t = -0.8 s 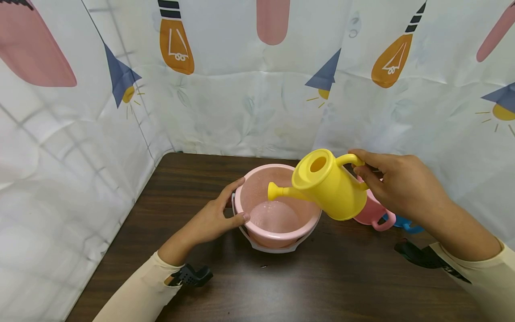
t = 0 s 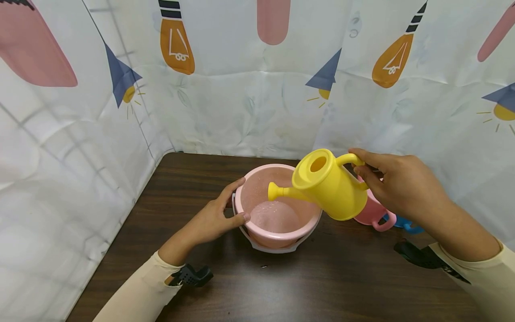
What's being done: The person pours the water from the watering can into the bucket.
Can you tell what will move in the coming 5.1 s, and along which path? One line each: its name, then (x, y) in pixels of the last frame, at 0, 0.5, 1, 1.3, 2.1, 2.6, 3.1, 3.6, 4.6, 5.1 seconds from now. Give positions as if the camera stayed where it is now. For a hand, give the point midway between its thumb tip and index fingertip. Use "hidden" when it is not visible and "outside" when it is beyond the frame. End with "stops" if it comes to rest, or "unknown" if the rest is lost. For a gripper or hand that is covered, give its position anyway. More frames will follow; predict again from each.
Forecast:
right hand: (348, 161) (348, 161) (350, 162) (348, 162) (347, 162) (344, 163) (342, 163) (339, 161) (334, 161) (333, 161)

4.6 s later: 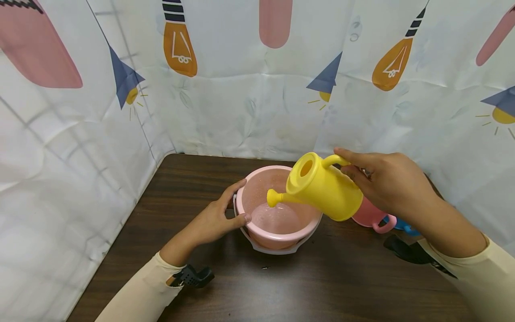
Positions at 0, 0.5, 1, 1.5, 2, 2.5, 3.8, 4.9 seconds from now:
right hand: (334, 162) (333, 162) (334, 162) (334, 162) (332, 162) (328, 163) (315, 164) (323, 164)

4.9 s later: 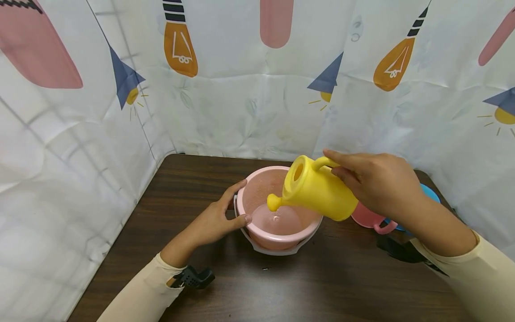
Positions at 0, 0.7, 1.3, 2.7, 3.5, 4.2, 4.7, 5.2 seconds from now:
yellow watering can: (319, 190) (337, 191) (350, 199) (344, 191) (342, 197) stops
right hand: (324, 164) (362, 176) (383, 200) (353, 209) (345, 217) (343, 220) (372, 216) (392, 218)

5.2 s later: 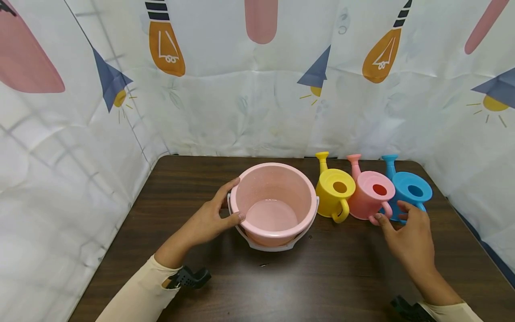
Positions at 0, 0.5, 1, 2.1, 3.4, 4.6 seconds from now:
pink watering can: (372, 194) (372, 194) (372, 194) (379, 181) (365, 177) (334, 191)
right hand: (384, 210) (381, 215) (380, 218) (393, 204) (397, 194) (368, 192)

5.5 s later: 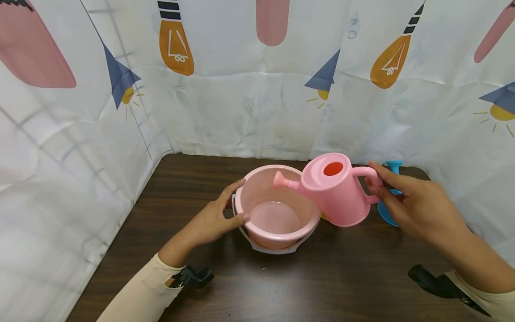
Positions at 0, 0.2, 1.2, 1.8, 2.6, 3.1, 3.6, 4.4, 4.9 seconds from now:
right hand: (365, 177) (368, 178) (357, 172) stops

